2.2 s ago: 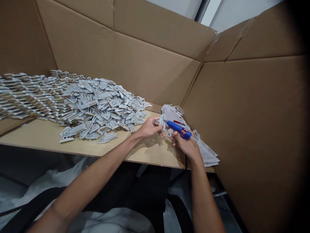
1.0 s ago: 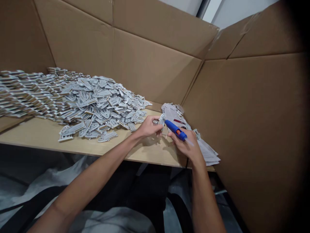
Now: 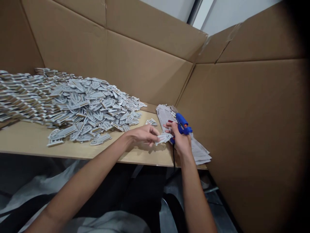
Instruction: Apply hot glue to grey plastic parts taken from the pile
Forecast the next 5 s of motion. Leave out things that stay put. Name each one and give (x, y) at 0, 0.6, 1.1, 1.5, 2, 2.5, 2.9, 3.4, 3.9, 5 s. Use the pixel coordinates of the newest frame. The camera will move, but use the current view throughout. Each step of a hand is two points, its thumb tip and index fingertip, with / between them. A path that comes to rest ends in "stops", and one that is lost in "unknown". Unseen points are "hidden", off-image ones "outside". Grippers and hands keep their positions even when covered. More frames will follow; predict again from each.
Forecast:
blue hot glue gun: (183, 124) (182, 125) (182, 127) (173, 129) (172, 129) (171, 129) (169, 130) (163, 132) (181, 122) (182, 126)
flat grey plastic part: (164, 138) (165, 130) (156, 123) (154, 125) (155, 126) (155, 126) (154, 126) (153, 126) (158, 139) (158, 148)
left hand: (161, 141)/(160, 143) (164, 132)/(162, 133) (159, 120)/(155, 123) (157, 122)/(154, 126) (158, 123)/(155, 128) (157, 123)/(155, 129) (156, 124)/(154, 129) (155, 124)/(152, 130) (163, 138)/(158, 142) (164, 146)/(159, 150)
right hand: (173, 123)/(168, 124) (174, 123)/(170, 130) (177, 128)/(173, 135) (167, 132)/(169, 135) (167, 132)/(168, 136) (166, 133)/(169, 139) (163, 134)/(170, 140) (160, 135)/(165, 138) (176, 121)/(170, 125) (177, 125)/(173, 132)

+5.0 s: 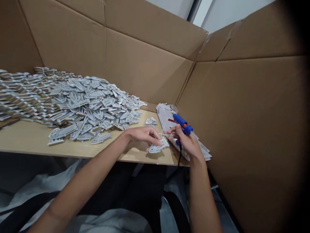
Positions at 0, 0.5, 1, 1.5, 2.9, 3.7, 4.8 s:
blue hot glue gun: (182, 124) (190, 124) (180, 125) (172, 126) (179, 123) (179, 123) (175, 125)
flat grey plastic part: (158, 146) (137, 103) hidden hidden hidden hidden hidden
flat grey plastic part: (151, 121) (151, 121) (151, 121) (151, 121) (166, 127) (166, 127) (154, 117)
left hand: (164, 145)/(159, 149) (142, 106)/(139, 107) (139, 144)/(141, 137) (153, 136)/(152, 136) (163, 124)/(162, 130) (166, 123)/(162, 130) (160, 121)/(158, 116)
right hand: (177, 124)/(173, 131) (185, 123)/(179, 132) (173, 126)/(171, 131) (164, 130)/(167, 133) (172, 124)/(172, 125) (172, 124)/(175, 126) (169, 125)/(169, 131)

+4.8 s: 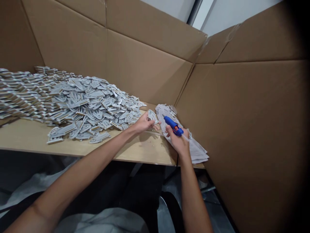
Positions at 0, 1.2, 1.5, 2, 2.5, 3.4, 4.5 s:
blue hot glue gun: (173, 126) (169, 128) (169, 128) (167, 129) (165, 129) (185, 123) (172, 127)
flat grey plastic part: (153, 117) (156, 121) (156, 121) (156, 122) (155, 123) (163, 133) (153, 122)
left hand: (158, 122)/(157, 116) (157, 127)/(160, 125) (158, 127)/(160, 125) (157, 126)/(158, 128) (157, 126)/(156, 130) (161, 139)/(160, 144) (155, 122)/(152, 120)
right hand: (167, 125)/(168, 132) (163, 130)/(169, 138) (163, 130)/(170, 138) (161, 132)/(166, 137) (159, 132)/(164, 137) (180, 120)/(175, 127) (167, 129)/(169, 134)

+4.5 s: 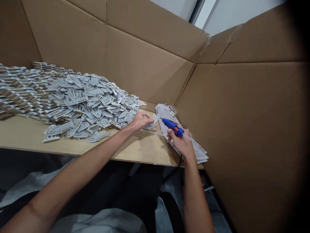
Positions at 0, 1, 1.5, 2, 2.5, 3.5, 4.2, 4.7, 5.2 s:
blue hot glue gun: (172, 127) (167, 128) (166, 128) (161, 129) (176, 121) hidden (176, 124) (162, 134) (158, 135)
flat grey plastic part: (153, 121) (154, 124) (153, 124) (152, 123) (157, 127) (159, 136) hidden hidden hidden
left hand: (155, 121)/(152, 119) (156, 123)/(153, 121) (156, 122)/(152, 121) (155, 121)/(152, 122) (161, 128)/(159, 128) (162, 135)/(160, 134) (130, 108)/(132, 109) (149, 128)/(147, 126) (146, 122)/(147, 123)
right hand: (167, 129)/(169, 134) (162, 131)/(164, 133) (159, 131)/(164, 136) (155, 132)/(159, 135) (169, 123)/(170, 124) unknown

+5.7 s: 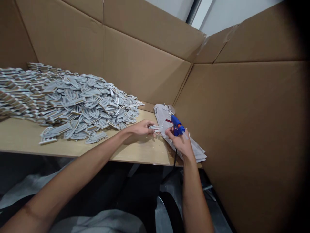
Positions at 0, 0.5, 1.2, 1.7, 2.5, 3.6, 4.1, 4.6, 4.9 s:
blue hot glue gun: (177, 124) (170, 125) (171, 125) (165, 128) (166, 128) (165, 123) (180, 122) (176, 124) (176, 124)
flat grey plastic part: (156, 128) (156, 130) (151, 118) (153, 121) (153, 122) (153, 123) (156, 139) (157, 140) (156, 135)
left hand: (157, 134)/(159, 133) (159, 135)/(163, 133) (156, 120)/(154, 122) (157, 128)/(159, 126) (154, 129)/(159, 127) (157, 127)/(158, 127) (160, 143)/(159, 146) (160, 144)/(158, 146) (160, 138)/(157, 139)
right hand: (167, 130)/(169, 132) (163, 130)/(166, 130) (165, 127)/(167, 131) (160, 131)/(163, 135) (159, 132)/(166, 137) (164, 127)/(166, 128) (174, 122)/(169, 127) (170, 124)/(165, 131) (169, 126)/(169, 134)

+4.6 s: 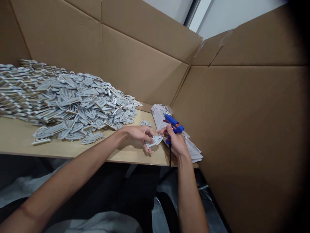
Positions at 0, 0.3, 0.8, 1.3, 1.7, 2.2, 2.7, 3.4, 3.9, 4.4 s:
blue hot glue gun: (173, 124) (173, 125) (181, 123) (166, 128) (165, 128) (165, 128) (164, 128) (164, 129) (162, 129) (158, 126)
flat grey plastic part: (155, 141) (154, 135) (152, 124) (151, 124) stops
left hand: (158, 145)/(156, 146) (157, 138)/(155, 139) (155, 126)/(154, 123) (154, 122)/(149, 121) (154, 123)/(150, 123) (154, 124)/(150, 123) (154, 123)/(150, 123) (153, 124)/(150, 124) (153, 123)/(150, 123) (152, 122)/(149, 123)
right hand: (168, 124)/(163, 132) (167, 126)/(167, 134) (174, 123)/(172, 127) (161, 131)/(163, 135) (160, 132)/(163, 135) (159, 132)/(164, 138) (158, 132)/(164, 138) (157, 132)/(164, 138) (155, 133)/(163, 138) (159, 131)/(160, 131)

